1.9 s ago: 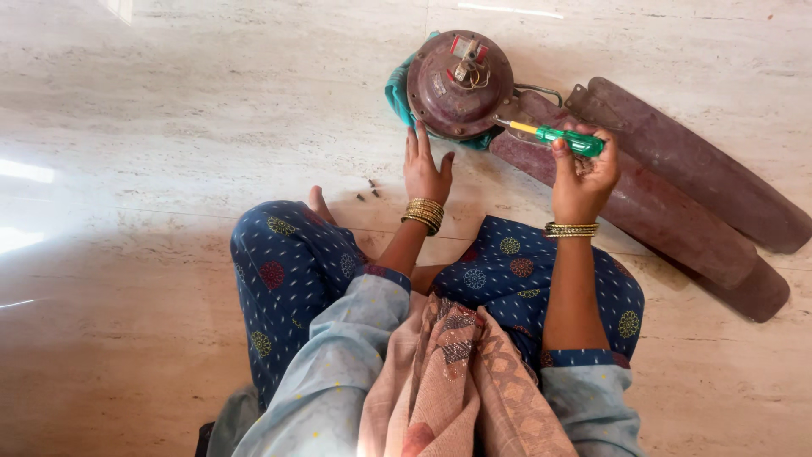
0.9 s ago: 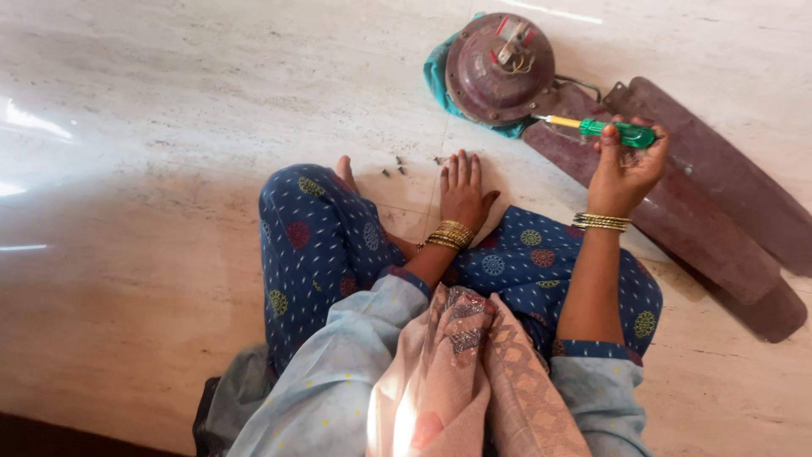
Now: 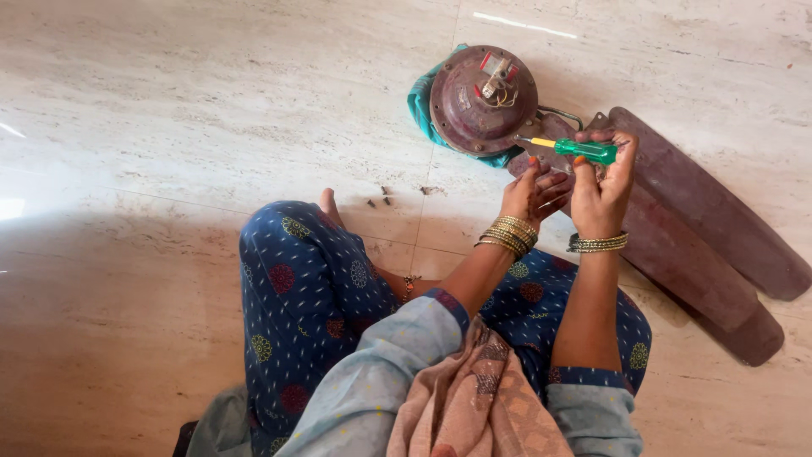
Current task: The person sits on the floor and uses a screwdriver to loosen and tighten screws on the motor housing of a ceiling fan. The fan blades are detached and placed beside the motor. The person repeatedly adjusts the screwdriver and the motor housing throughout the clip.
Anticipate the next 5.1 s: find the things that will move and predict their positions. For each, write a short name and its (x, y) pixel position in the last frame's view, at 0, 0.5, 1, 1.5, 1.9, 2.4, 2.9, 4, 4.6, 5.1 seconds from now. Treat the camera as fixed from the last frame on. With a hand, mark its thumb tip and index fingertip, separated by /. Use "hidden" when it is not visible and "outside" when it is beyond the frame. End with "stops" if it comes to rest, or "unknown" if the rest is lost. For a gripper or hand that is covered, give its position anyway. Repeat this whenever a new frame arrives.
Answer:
green-handled screwdriver: (568, 147) (568, 145) (557, 123) (543, 116) (548, 121) (547, 112) (545, 114) (556, 120) stops
left hand: (535, 165)/(547, 170) (561, 178)/(568, 175) (530, 227)/(538, 227) (528, 230)/(536, 227) (507, 171)/(506, 157) (544, 126)/(551, 100) (549, 122)/(540, 109) (553, 130)/(548, 116) (553, 130)/(549, 111) (552, 127)/(552, 110)
right hand: (582, 155)/(597, 140) (591, 154)/(596, 146) (572, 120)/(575, 108) (537, 115)/(546, 100) (545, 119)/(559, 89) (535, 115)/(554, 90) (559, 113)/(561, 91) (562, 117)/(581, 97) (561, 116)/(581, 100) (571, 114)/(584, 92)

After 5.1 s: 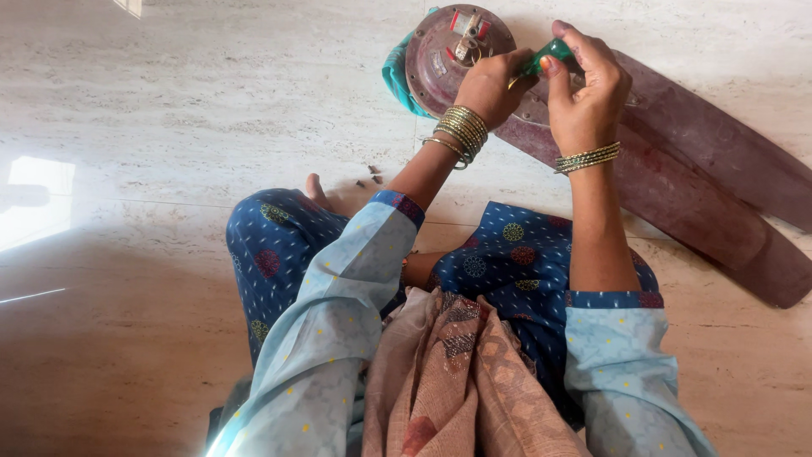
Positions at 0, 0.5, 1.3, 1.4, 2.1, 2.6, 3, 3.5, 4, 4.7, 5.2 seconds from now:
green-handled screwdriver: (534, 65) (540, 67) (532, 61) (496, 42) (364, 122) (368, 126) (345, 123) (333, 118) (329, 116) (329, 112) (324, 111)
left hand: (537, 77)/(535, 58) (541, 79)/(530, 57) (538, 73)/(523, 56) (508, 60)/(493, 43) (361, 112)/(366, 117) (367, 116)/(370, 122) (344, 113)/(348, 116) (328, 108)/(332, 110) (325, 106)/(330, 108) stops
right hand: (548, 56)/(557, 29) (540, 57)/(558, 34) (558, 54)/(583, 16) (585, 49)/(605, 19) (487, 90)/(488, 87) (491, 94)/(488, 88) (490, 97)/(489, 91) (492, 96)/(498, 92) (492, 90)/(493, 87) (490, 94)/(495, 89) (473, 100)/(476, 96)

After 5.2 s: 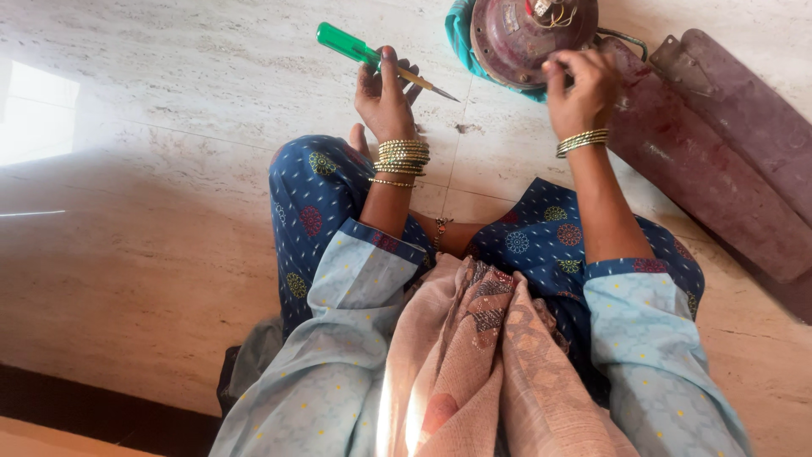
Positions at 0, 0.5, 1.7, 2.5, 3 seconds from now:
green-handled screwdriver: (384, 62) (394, 72) (633, 92) (675, 37) (674, 36)
small dark screw: (547, 63) (453, 142) stops
left hand: (386, 53)/(389, 55) (395, 59)/(395, 62) (563, 154)/(538, 112) (535, 136)/(507, 73) (533, 133)/(509, 68)
right hand: (545, 71)/(549, 67) (461, 134)/(464, 128) (637, 76)/(669, 59) (691, 19)/(728, 11) (684, 27)/(719, 9)

